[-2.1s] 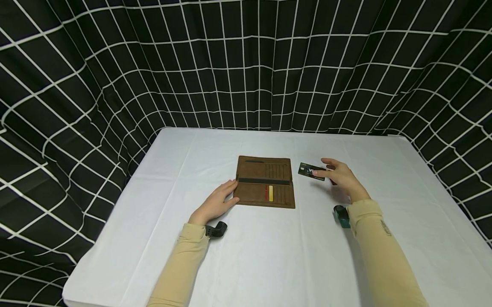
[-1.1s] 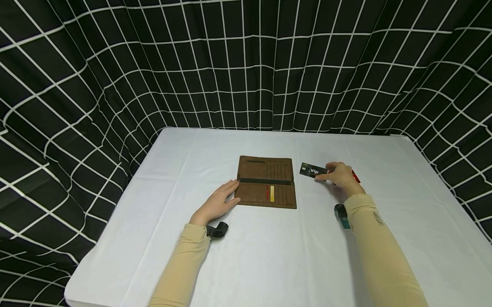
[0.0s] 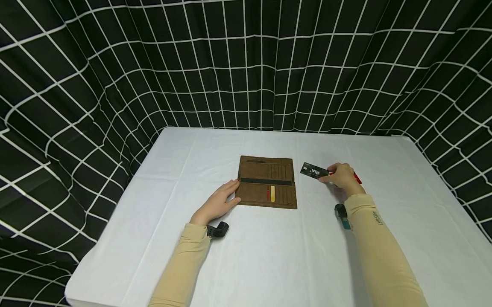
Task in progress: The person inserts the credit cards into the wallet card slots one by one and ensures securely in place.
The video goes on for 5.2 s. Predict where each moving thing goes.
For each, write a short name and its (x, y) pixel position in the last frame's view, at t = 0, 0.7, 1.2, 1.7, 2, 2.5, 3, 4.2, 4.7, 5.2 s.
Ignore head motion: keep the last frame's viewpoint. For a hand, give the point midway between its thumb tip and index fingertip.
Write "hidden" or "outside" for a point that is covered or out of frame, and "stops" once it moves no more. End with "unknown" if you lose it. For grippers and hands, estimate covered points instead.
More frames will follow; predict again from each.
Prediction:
black VIP card: (314, 171) (315, 171) (317, 169) (315, 169) (312, 170) (295, 184) (291, 189) (289, 196) (288, 196) (285, 195)
right hand: (330, 175) (330, 173) (332, 170) (331, 168) (328, 169) (311, 182) (306, 186) (305, 195) (302, 193) (296, 191)

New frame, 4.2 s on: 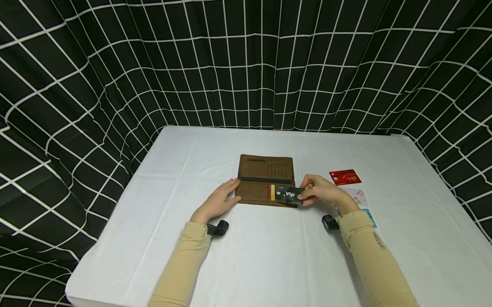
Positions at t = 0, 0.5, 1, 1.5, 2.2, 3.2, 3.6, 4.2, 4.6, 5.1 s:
black VIP card: (289, 195) (288, 194) (285, 194) (283, 193) (282, 193) (281, 192) stops
right hand: (305, 194) (302, 192) (296, 190) (292, 189) (294, 190) (295, 189) (292, 189) (291, 189) (289, 189) (287, 185)

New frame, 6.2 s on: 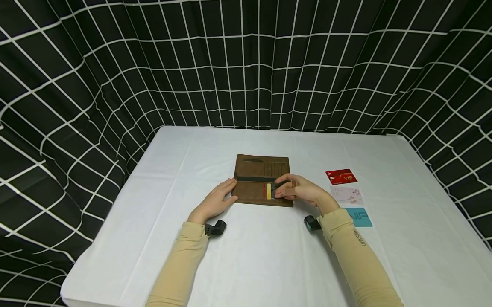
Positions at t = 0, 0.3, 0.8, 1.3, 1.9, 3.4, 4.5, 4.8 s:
turquoise VIP card: (356, 217) (356, 217) (356, 217) (356, 217) (356, 217) (353, 218) (352, 215) (343, 202)
right hand: (283, 187) (283, 187) (302, 183) (331, 180) (360, 191) (369, 215) (371, 211) (362, 198)

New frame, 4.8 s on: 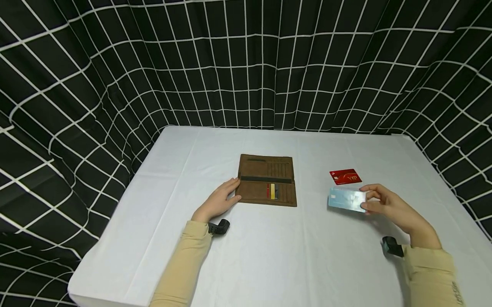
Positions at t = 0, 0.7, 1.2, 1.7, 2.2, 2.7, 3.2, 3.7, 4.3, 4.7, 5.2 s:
turquoise VIP card: (347, 200) (308, 187) (297, 187) (294, 188) (293, 190) (293, 191) (293, 192) (291, 192) stops
right hand: (366, 198) (326, 187) (312, 186) (309, 188) (308, 191) (308, 191) (308, 190) (306, 189) (302, 189) (301, 188) (307, 190)

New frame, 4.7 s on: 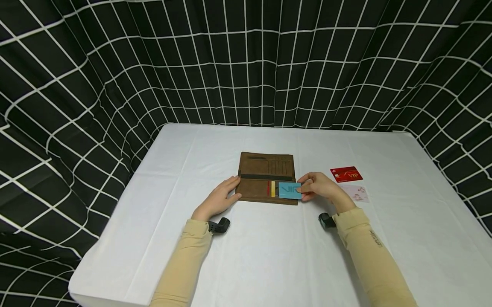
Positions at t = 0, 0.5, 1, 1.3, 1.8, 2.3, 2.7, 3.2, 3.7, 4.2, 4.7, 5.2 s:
turquoise VIP card: (290, 190) (290, 191) (288, 191) (288, 190) (285, 190) (283, 190) stops
right hand: (302, 186) (308, 188) (305, 187) (304, 187) (299, 187) (296, 188) (294, 188) (292, 190) (290, 190) stops

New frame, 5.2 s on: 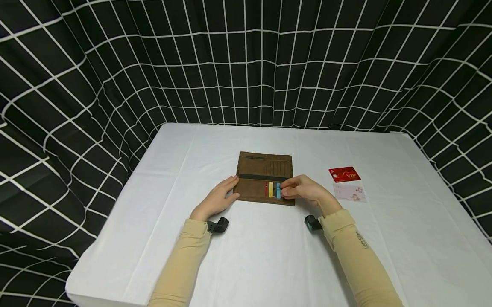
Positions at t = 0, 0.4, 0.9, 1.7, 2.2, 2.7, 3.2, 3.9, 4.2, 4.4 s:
right hand: (287, 190) (292, 187) (313, 187) (355, 185) (365, 186) (366, 189) stops

